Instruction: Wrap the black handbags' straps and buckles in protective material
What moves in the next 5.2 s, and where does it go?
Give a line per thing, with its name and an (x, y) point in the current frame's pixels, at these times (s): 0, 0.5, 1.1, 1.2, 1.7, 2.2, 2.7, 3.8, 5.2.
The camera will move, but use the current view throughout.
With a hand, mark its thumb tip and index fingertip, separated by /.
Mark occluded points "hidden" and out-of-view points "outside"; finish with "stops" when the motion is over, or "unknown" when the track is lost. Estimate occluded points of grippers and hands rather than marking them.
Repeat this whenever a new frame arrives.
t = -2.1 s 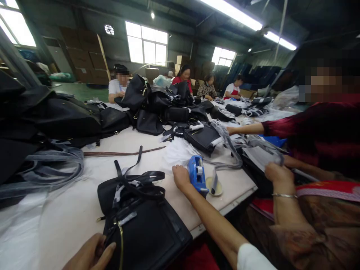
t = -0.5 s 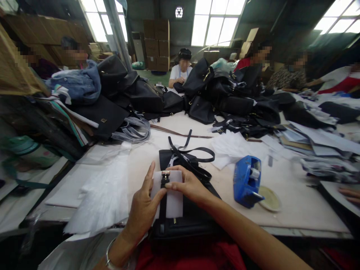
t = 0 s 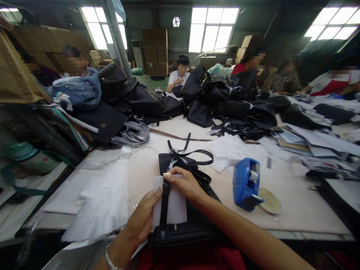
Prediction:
black handbag with gold zipper: (189, 210) (187, 213) (186, 215) (187, 216) (186, 217) (187, 212) (186, 216) (194, 200) (194, 199)
white protective sheet: (170, 200) (166, 201) (168, 199) (170, 199) (166, 204) (168, 193) (168, 197) (190, 192) (181, 195)
left hand: (163, 187)/(169, 181) (162, 187)/(169, 183) (167, 185)/(172, 180) (168, 184)/(173, 180) (166, 188)/(173, 190) (168, 187)/(170, 181) (173, 191)/(174, 187) (189, 199)/(189, 193) (187, 193)/(184, 195)
right hand: (168, 177)/(168, 179) (168, 179)/(166, 178) (183, 177)/(175, 177) (183, 179)/(175, 182) (176, 186)/(169, 190) (172, 184)/(170, 184) (173, 185)/(174, 184) (191, 185)/(186, 181) (260, 204)/(254, 206)

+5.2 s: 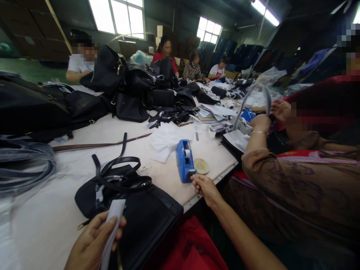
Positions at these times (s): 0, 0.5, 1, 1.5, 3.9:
black handbag with gold zipper: (134, 216) (136, 228) (135, 221) (127, 236) (125, 235)
white protective sheet: (114, 225) (114, 231) (113, 232) (110, 235) (94, 244)
left hand: (119, 219)/(122, 219) (116, 218)/(120, 218) (119, 220)/(123, 220) (116, 218)/(120, 216) (93, 250)/(108, 229)
right hand: (193, 176)/(191, 179) (193, 176)/(193, 179) (193, 176)/(196, 181) (142, 214)/(133, 219) (99, 254)/(100, 235)

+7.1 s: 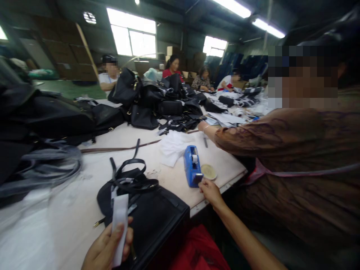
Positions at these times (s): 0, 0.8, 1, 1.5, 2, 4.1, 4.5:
black handbag with gold zipper: (146, 218) (148, 233) (149, 232) (148, 227) (146, 224) (132, 195) (130, 178)
white protective sheet: (120, 225) (122, 237) (122, 230) (117, 237) (103, 227) hidden hidden
left hand: (125, 223)/(129, 221) (129, 231)/(134, 217) (125, 219)/(134, 222) (119, 221)/(127, 236) (108, 218)/(116, 221) (155, 170)/(155, 172) (175, 153)/(172, 141)
right hand: (199, 183)/(201, 186) (132, 228)/(117, 211) (130, 225)/(121, 202) (134, 221)/(119, 218) (156, 212)/(155, 185) (186, 153)/(185, 153) (184, 136)/(181, 130)

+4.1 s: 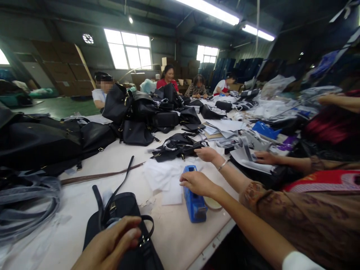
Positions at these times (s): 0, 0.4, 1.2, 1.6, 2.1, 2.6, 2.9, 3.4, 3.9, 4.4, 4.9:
black handbag with gold zipper: (118, 244) (117, 217) (117, 217) (117, 217) (117, 217) (117, 217) (117, 217) (117, 217) outside outside outside
white protective sheet: hidden hidden hidden hidden hidden (206, 170) (211, 152) (132, 249) outside outside (131, 258)
flat black handbag: (177, 147) (175, 146) (178, 144) (171, 154) (175, 157) stops
left hand: (136, 231)/(141, 224) (170, 179)/(166, 163) (175, 182)/(174, 166) (174, 180)/(174, 167) (168, 191)/(167, 187) (170, 207)/(171, 205) (159, 208)/(161, 207) (127, 239)/(136, 227) outside/(102, 263) outside/(96, 257) (133, 254)/(136, 228)
right hand: (183, 182)/(182, 182) (180, 155)/(176, 148) (186, 145)/(185, 143) (178, 161)/(176, 160) (205, 163)/(199, 157) (207, 177)/(203, 172) (220, 164)/(215, 162) (156, 216)/(140, 213) (150, 248)/(149, 247) (141, 258)/(136, 237) (144, 237)/(140, 220)

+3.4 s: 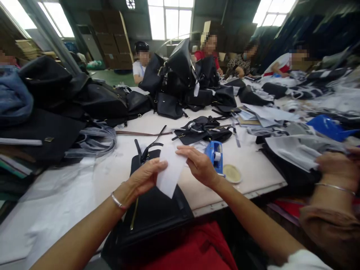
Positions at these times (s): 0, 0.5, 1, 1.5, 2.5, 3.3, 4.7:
black handbag with gold zipper: (152, 206) (153, 207) (156, 208) (160, 201) (165, 200) (162, 200) (162, 191)
white protective sheet: (170, 170) (148, 182) (147, 181) (168, 176) (180, 182) (185, 182) (187, 181)
left hand: (168, 164)/(172, 162) (146, 181)/(148, 177) (145, 178)/(146, 171) (170, 174)/(171, 164) (182, 173)/(182, 165) (184, 169)/(185, 166) (194, 175)/(196, 179)
right hand: (188, 158)/(178, 152) (176, 182)/(175, 182) (170, 184)/(168, 172) (178, 167)/(176, 157) (184, 165)/(184, 158) (191, 169)/(182, 164) (192, 167)/(189, 173)

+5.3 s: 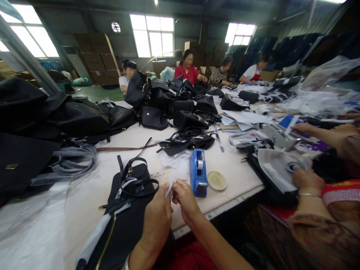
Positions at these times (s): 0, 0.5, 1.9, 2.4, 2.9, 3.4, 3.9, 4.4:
black handbag with gold zipper: (128, 229) (132, 221) (129, 215) (138, 202) (145, 190) (135, 218) (131, 221) (133, 218)
white protective sheet: (169, 192) (174, 189) (170, 204) (172, 205) (174, 207) (173, 206) (172, 199) (173, 203)
left hand: (169, 195)/(172, 187) (169, 202)/(176, 189) (176, 195)/(176, 200) unknown
right hand: (172, 184)/(173, 189) (178, 185)/(176, 194) (204, 189)/(205, 195) (203, 189)/(208, 194) (204, 192)/(208, 195) (195, 203)/(196, 207) (183, 199)/(177, 198) (181, 196)/(178, 174)

